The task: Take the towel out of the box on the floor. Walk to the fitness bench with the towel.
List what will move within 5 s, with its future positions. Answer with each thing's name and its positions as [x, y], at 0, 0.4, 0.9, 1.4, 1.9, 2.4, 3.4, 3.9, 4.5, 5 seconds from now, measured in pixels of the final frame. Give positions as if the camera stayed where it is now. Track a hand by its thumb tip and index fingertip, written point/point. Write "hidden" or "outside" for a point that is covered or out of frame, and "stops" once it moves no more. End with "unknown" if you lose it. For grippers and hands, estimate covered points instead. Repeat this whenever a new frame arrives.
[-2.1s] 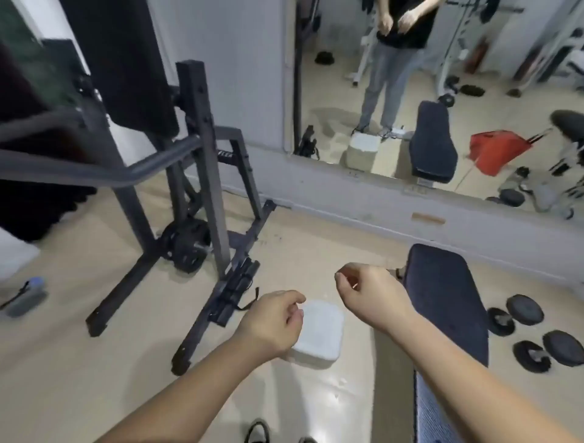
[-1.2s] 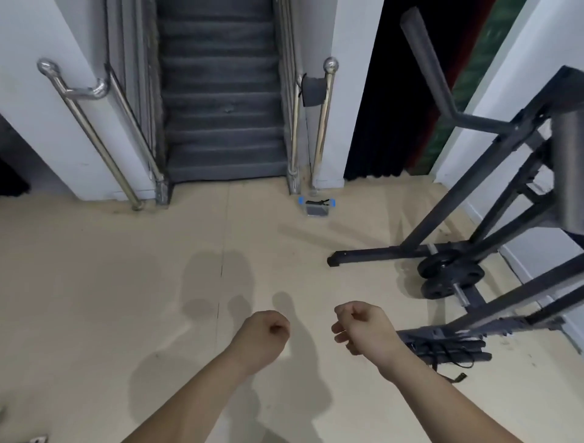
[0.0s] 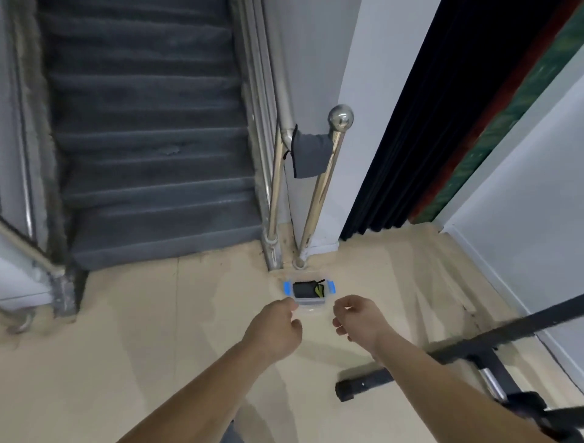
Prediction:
dark gray towel with green inner side: [308, 290] [308, 290] [308, 290] [308, 290] [313, 293] [317, 273] [394, 296] hidden hidden hidden
left hand: [295, 319]/[296, 306] [304, 267]/[306, 260] [308, 287]/[308, 289] [304, 291]/[303, 287] [308, 296]/[303, 287] [315, 278]/[315, 273] [417, 275]/[419, 281] unknown
right hand: [339, 307]/[333, 312] [353, 259]/[349, 261] [329, 287]/[328, 285] [317, 293]/[322, 286] [317, 291]/[324, 284] [320, 279]/[329, 273] [449, 285]/[433, 300] unknown

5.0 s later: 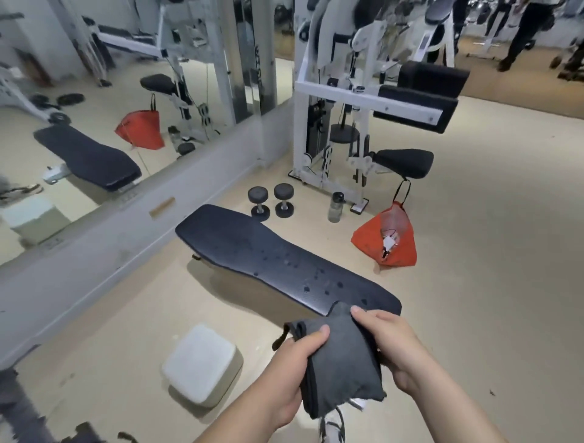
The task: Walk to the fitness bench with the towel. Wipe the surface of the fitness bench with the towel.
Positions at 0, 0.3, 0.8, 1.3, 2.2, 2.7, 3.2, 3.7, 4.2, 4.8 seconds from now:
dark gray towel with green inner side: [338, 361] [309, 255] [270, 184] [242, 175] [236, 216] [214, 209] [212, 218] [212, 214] [218, 222] [201, 218]
left hand: [328, 333]/[339, 333] [297, 246]/[307, 248] [274, 186]/[281, 190] [238, 175]/[246, 182] [239, 211]/[240, 214] [219, 211]/[218, 211] [213, 225]/[219, 216] [217, 220]/[222, 212] [219, 231]/[228, 222] [200, 223]/[206, 214]
right hand: [350, 308]/[350, 323] [315, 231]/[318, 244] [280, 187]/[285, 198] [254, 175]/[256, 181] [255, 215]/[261, 226] [248, 220]/[259, 227] [235, 218]/[236, 220] [238, 218]/[236, 216] [236, 220]/[237, 217] [225, 219]/[235, 217]

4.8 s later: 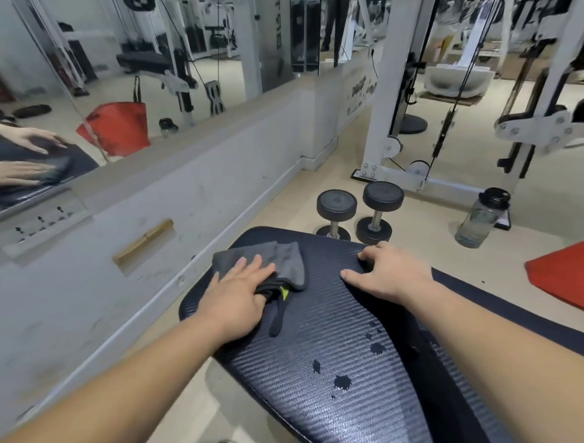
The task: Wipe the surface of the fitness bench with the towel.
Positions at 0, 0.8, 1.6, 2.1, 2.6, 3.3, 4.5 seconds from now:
dark gray towel with green inner side: [263, 269] [292, 266] [358, 291] [328, 319] [348, 344] [367, 323] [467, 347]
left hand: [259, 288]/[275, 256] [307, 287]/[315, 256] [358, 315]/[372, 284] [315, 334]/[331, 299] [364, 384]/[369, 328] [380, 353]/[385, 305] [465, 382]/[492, 338]
right hand: [340, 268]/[355, 259] [387, 269]/[394, 267] [454, 307]/[452, 296] [461, 313]/[454, 309] [465, 317]/[452, 302] [491, 313]/[481, 312] [511, 319]/[478, 299]

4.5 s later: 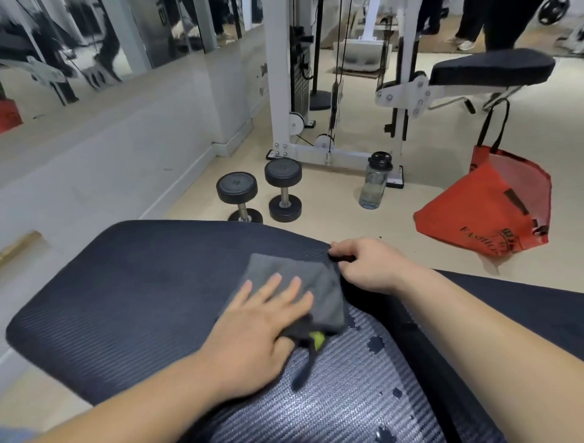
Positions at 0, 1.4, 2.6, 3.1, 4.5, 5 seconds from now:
dark gray towel with green inner side: [292, 297] [246, 297] [323, 272] [378, 315] [413, 276] [445, 337]
left hand: [289, 328]/[313, 284] [236, 321]/[253, 279] [331, 290]/[333, 256] [379, 341]/[395, 299] [343, 307]/[351, 286] [360, 410]/[354, 398]
right hand: [344, 264]/[325, 252] [325, 258]/[329, 251] [401, 264]/[391, 266] [453, 274]/[447, 277] [417, 289]/[433, 282] [452, 351]/[467, 342]

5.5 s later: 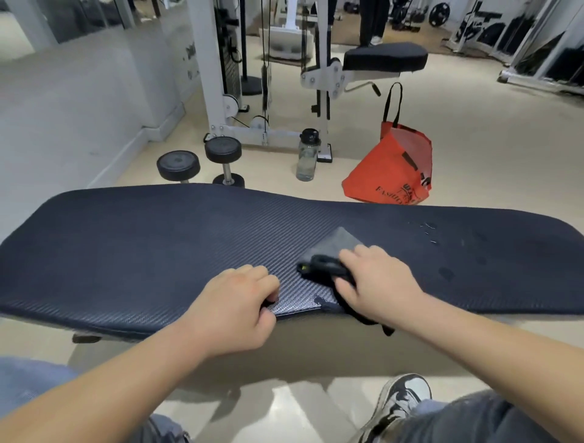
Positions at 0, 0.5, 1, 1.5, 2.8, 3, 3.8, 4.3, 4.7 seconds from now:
dark gray towel with green inner side: [334, 262] [340, 284] [356, 255] [357, 229] [431, 211] [432, 234] [446, 227] [471, 258] [437, 244]
left hand: [264, 311]/[268, 307] [268, 296]/[278, 292] [267, 287]/[279, 283] [290, 267]/[301, 262] [425, 232]/[421, 210] [429, 225]/[433, 216] [374, 216]/[372, 208] [401, 221]/[372, 208] [374, 213]/[375, 205]
right hand: [334, 275]/[345, 268] [345, 286]/[358, 278] [359, 255]/[364, 244] [362, 244]/[366, 232] [461, 218]/[435, 202] [448, 250]/[422, 210] [450, 232]/[453, 227] [479, 269]/[484, 259] [440, 247]/[444, 243]

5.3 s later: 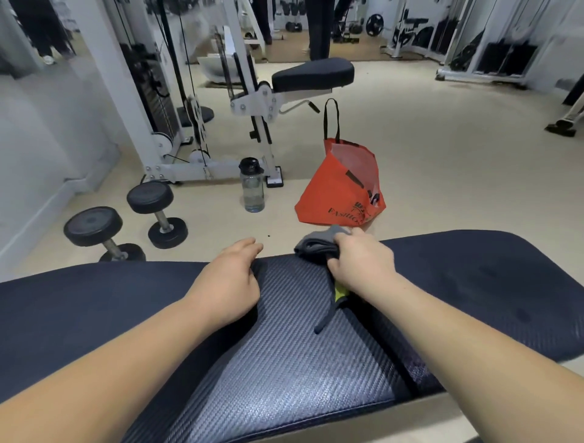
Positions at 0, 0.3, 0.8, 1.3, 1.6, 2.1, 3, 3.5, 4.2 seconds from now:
dark gray towel with green inner side: [327, 250] [295, 300] [396, 323] [479, 275] [453, 276] [524, 255] [564, 281] [542, 298] [501, 299]
left hand: [244, 270]/[259, 240] [250, 275]/[268, 251] [328, 287]/[351, 258] [374, 281]/[395, 255] [400, 268]/[415, 250] [440, 253]/[431, 251] [435, 266]/[449, 256] [423, 275]/[431, 263] [419, 296]/[430, 286]
right hand: [330, 257]/[336, 246] [301, 305]/[291, 284] [420, 328]/[398, 314] [485, 289]/[481, 274] [465, 280]/[457, 265] [527, 262]/[526, 251] [559, 288]/[567, 286] [542, 294]/[558, 293] [494, 304]/[501, 299]

